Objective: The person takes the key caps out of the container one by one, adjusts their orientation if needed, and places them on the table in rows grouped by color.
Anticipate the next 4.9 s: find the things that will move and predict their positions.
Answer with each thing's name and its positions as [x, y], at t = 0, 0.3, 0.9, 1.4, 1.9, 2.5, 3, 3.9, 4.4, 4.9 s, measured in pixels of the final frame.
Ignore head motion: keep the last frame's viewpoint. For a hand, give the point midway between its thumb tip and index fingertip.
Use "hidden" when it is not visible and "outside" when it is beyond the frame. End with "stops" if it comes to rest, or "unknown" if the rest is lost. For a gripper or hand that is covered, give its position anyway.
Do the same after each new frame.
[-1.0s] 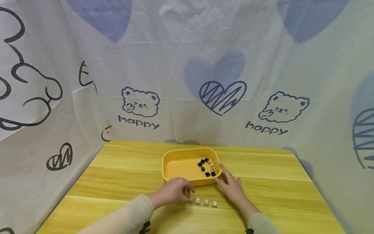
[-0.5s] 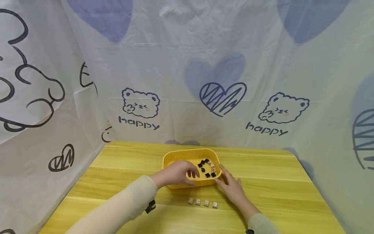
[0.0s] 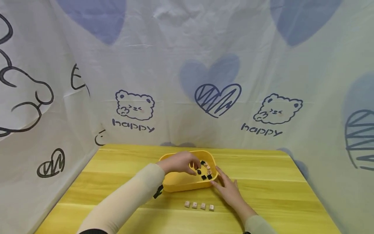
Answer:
pale pink keycap: [206, 164] [206, 164] [206, 164] hidden hidden hidden [204, 170] [197, 178] [189, 186] [184, 193]
left hand: [197, 170] [201, 166] [204, 163] [205, 166] [205, 168] [201, 167] [203, 169] [196, 177] [189, 182] [183, 189]

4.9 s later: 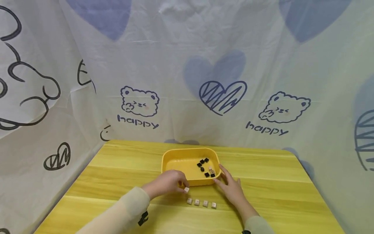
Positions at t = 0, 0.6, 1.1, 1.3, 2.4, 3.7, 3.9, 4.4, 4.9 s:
pale pink keycap: [186, 190] [186, 197] [183, 198] stops
left hand: [186, 186] [185, 194] [183, 194] [183, 195] [184, 192] [202, 170] [203, 167] [207, 164] [209, 163]

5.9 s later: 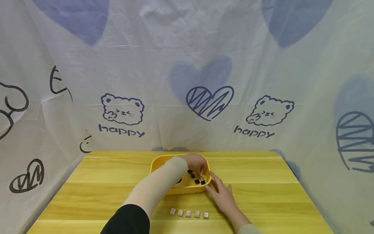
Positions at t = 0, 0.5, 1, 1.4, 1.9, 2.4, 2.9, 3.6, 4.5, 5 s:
pale pink keycap: [202, 175] [201, 175] [200, 173] [196, 174] [187, 175] [177, 181] [165, 189] [165, 204] [165, 207] [166, 208]
left hand: [200, 173] [196, 173] [195, 170] [192, 170] [189, 174] [181, 180] [168, 186] [164, 200] [164, 204] [165, 205]

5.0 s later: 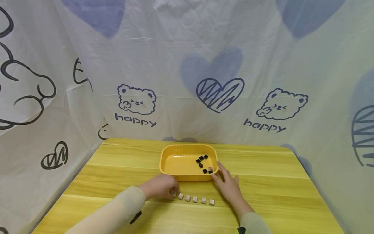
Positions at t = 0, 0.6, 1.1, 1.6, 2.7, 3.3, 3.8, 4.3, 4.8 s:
pale pink keycap: [210, 168] [210, 168] [210, 168] [210, 168] [210, 169] [207, 168] [201, 167] [193, 167] [185, 171]
left hand: [174, 191] [183, 179] [195, 169] [205, 164] [208, 169] [205, 169] [200, 166] [194, 167] [185, 169]

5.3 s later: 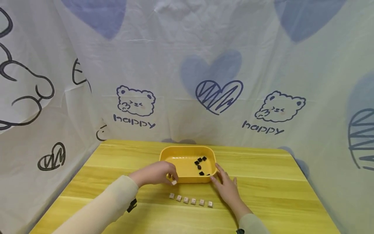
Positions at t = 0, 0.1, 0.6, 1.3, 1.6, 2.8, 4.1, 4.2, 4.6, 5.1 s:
pale pink keycap: [174, 182] [172, 184] [164, 191] stops
left hand: [175, 180] [172, 182] [163, 187] [166, 190] [166, 190] [173, 177] [199, 168] stops

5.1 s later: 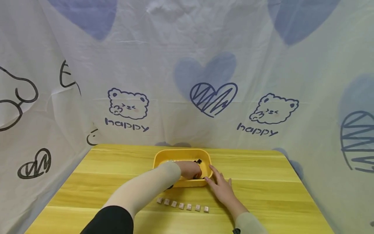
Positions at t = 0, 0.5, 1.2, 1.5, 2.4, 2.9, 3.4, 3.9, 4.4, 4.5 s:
black keycap: [196, 176] [193, 172] [194, 171] [193, 174] [198, 194] [202, 207] [206, 212] stops
left hand: [195, 175] [192, 171] [194, 172] [194, 176] [199, 194] [202, 204] [205, 209] [206, 212] stops

